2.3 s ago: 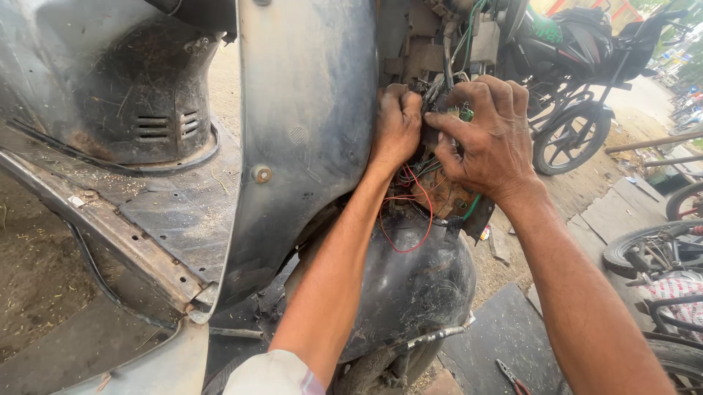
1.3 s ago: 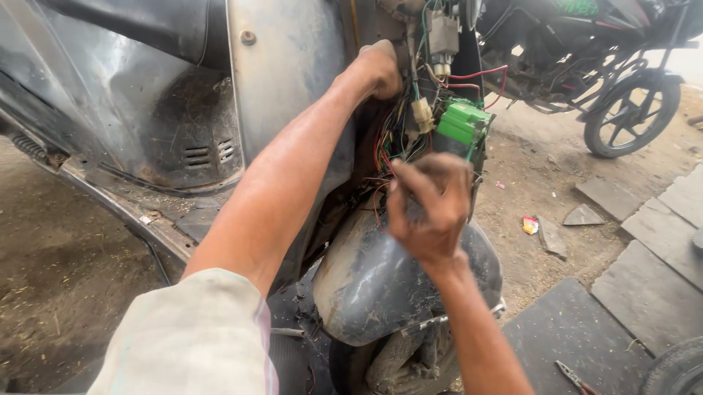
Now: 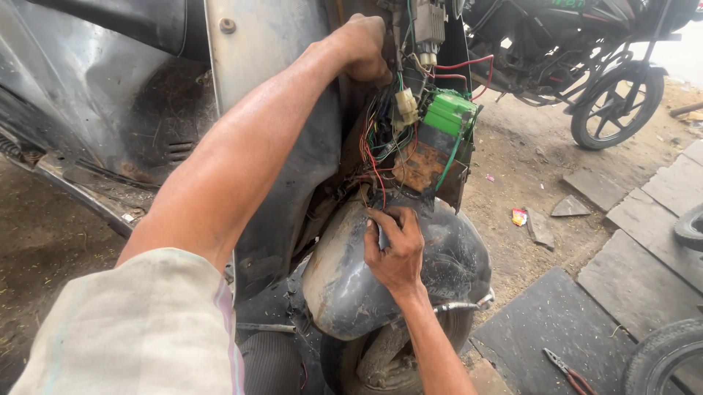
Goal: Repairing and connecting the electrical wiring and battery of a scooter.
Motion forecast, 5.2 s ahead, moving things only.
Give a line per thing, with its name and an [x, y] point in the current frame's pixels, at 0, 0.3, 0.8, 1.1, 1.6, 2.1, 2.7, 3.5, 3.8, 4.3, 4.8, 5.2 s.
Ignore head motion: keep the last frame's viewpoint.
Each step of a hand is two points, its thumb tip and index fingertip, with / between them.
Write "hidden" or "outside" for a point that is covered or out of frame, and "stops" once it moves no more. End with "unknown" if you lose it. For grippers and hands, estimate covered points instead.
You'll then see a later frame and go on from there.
thin red wire: [377, 176] [377, 176] [377, 176] [377, 176] [377, 176] [377, 176] [377, 176] [377, 176] [377, 176] [362, 194] [316, 201] [321, 204]
long thin dark wire: [368, 197] [367, 195] [364, 196] [366, 198] [367, 197] [360, 201] [355, 200] [386, 176] [388, 181] [389, 185] [436, 192] [429, 231]
left hand: [386, 80]/[370, 53] [379, 79]/[380, 76] [375, 84]/[374, 60] [377, 84]/[376, 60] [385, 85]/[374, 61] [370, 80]/[378, 54] [369, 84]/[367, 64] [368, 84]/[376, 72] [374, 189]/[363, 184] [370, 187]/[371, 193] [307, 188]/[318, 195] [315, 196]/[326, 201]
right hand: [373, 224]/[371, 210] [371, 222]/[371, 209] [371, 222]/[369, 208] [371, 223]/[370, 211] [371, 223]/[370, 211] [370, 228]/[367, 215] [366, 228]/[363, 217] [391, 207]/[389, 198] [388, 197]/[379, 187] [383, 216]/[380, 210] [465, 250]/[456, 244] [458, 307]/[448, 299]

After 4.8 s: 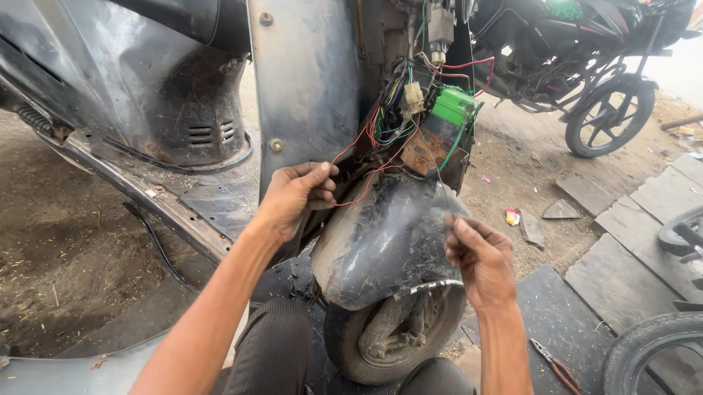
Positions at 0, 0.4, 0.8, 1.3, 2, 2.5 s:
thin red wire: [335, 170] [338, 175] [355, 188] [380, 173] stops
long thin dark wire: [437, 176] [429, 214] [430, 220] [440, 235] [422, 256] [441, 218]
left hand: [325, 166]/[334, 174] [332, 172]/[341, 179] [353, 190]/[360, 194] [353, 191]/[349, 169] [418, 280]/[437, 271] [458, 185]/[469, 174]
right hand: [460, 227]/[451, 222] [451, 281]/[442, 275] [446, 311]/[440, 299] [461, 317]/[468, 315] [465, 323]/[474, 321] [456, 345]/[460, 344]

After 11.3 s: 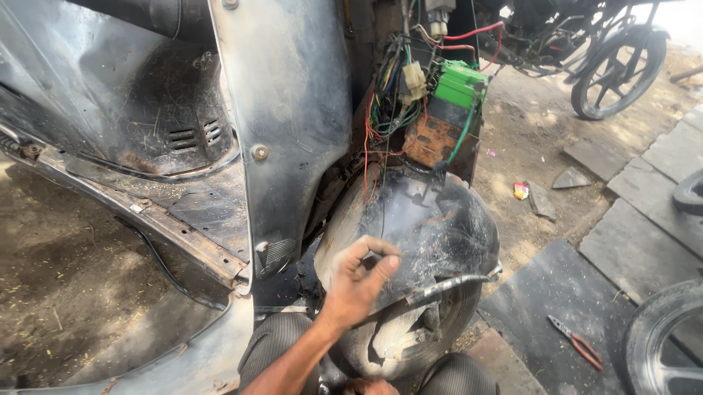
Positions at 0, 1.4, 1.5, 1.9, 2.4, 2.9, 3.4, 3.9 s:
long thin dark wire: [383, 208] [362, 141] [362, 140] [358, 137] [361, 151] [357, 149] [355, 151] [364, 144]
left hand: [399, 264]/[398, 260] [355, 144]/[360, 154] [359, 140]/[367, 152] [351, 140]/[353, 141] [350, 172]/[353, 161] [357, 176]/[353, 166] [355, 157]/[352, 156] [358, 148]/[364, 159]
right hand: [350, 388]/[354, 388] [372, 160]/[375, 137] [371, 158]/[370, 140] [372, 161]/[375, 155] [368, 184]/[371, 175] [384, 184]/[370, 167] [380, 179]/[372, 165] [382, 162]/[376, 155]

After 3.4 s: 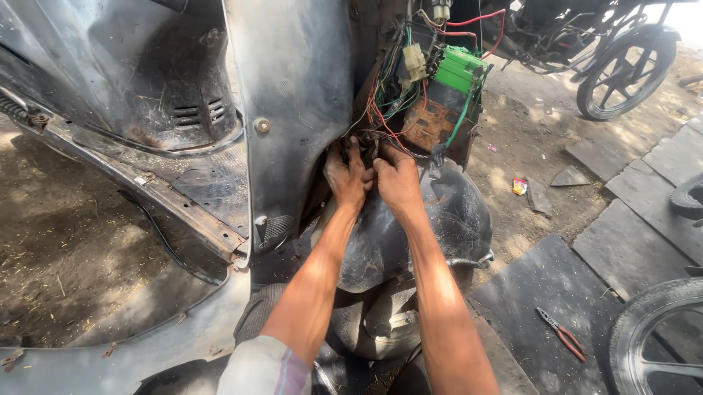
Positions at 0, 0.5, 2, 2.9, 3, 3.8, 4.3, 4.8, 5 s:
long thin dark wire: [354, 132] [363, 125] [358, 128] [360, 143] [361, 148] [359, 146] [357, 141] [342, 143] [343, 146]
left hand: [353, 137]/[351, 137] [357, 129]/[363, 140] [350, 141]/[345, 138] [338, 170]/[341, 154] [346, 175]/[348, 156] [353, 174]/[349, 159] [345, 154]/[355, 157] [344, 158]/[355, 170] [356, 165]/[364, 174]
right hand: [377, 159]/[370, 146] [380, 143]/[374, 136] [372, 144]/[373, 136] [367, 167]/[370, 166] [370, 169]/[373, 167] [375, 164]/[371, 154] [383, 155]/[374, 143] [375, 154]/[368, 151] [364, 156]/[363, 159]

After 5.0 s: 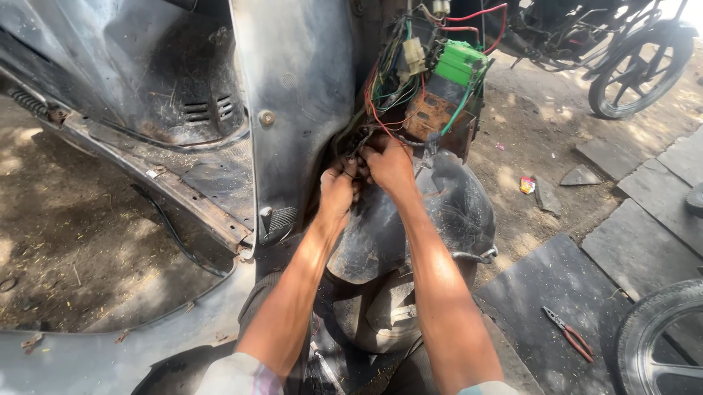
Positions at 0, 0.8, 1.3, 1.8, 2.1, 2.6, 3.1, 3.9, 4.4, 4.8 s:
long thin dark wire: [341, 138] [340, 133] [336, 140] [343, 142] [342, 138] [357, 145] [348, 135] [352, 129] [351, 148] [337, 145]
left hand: [353, 156]/[362, 166] [338, 174]/[333, 162] [346, 158]/[345, 141] [350, 139]/[354, 146] [337, 138]/[353, 150] [346, 142]/[355, 153] [344, 154]/[341, 148] [347, 130]/[358, 140] [354, 130]/[357, 138] [342, 135]/[343, 137]
right hand: [361, 147]/[360, 151] [365, 148]/[362, 132] [364, 150]/[358, 140] [367, 157]/[361, 140] [363, 157]/[360, 138] [358, 178]/[363, 173] [362, 167]/[360, 153] [375, 141]/[370, 133] [366, 152]/[364, 140] [373, 147]/[375, 132]

